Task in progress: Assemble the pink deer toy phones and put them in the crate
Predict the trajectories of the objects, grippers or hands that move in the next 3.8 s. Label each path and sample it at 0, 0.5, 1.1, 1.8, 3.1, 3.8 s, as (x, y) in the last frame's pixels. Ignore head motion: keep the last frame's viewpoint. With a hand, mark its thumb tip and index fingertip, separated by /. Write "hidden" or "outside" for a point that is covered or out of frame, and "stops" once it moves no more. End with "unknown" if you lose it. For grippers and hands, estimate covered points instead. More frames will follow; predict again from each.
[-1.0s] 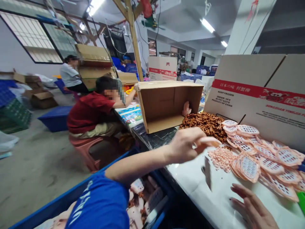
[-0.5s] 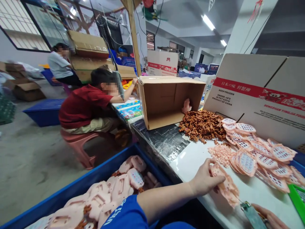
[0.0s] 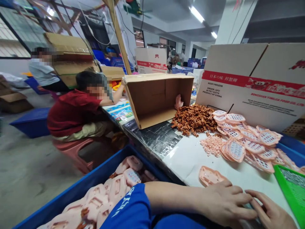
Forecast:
brown and green circuit board: (250, 211) (247, 194) (226, 161) (212, 164) (212, 159) (224, 164)
small round black speaker: hidden hidden (235, 190) (232, 183) (225, 178) (229, 177)
left hand: (247, 228)/(249, 213) (241, 196)/(247, 196) (228, 166)/(224, 161) (212, 166)/(210, 161) (211, 159)/(210, 157) (222, 167)/(226, 163)
right hand: (249, 199)/(246, 194) (255, 193)/(248, 192) (236, 198)/(235, 189) (236, 186)/(232, 182) (232, 182)/(224, 179) (235, 167)/(227, 162)

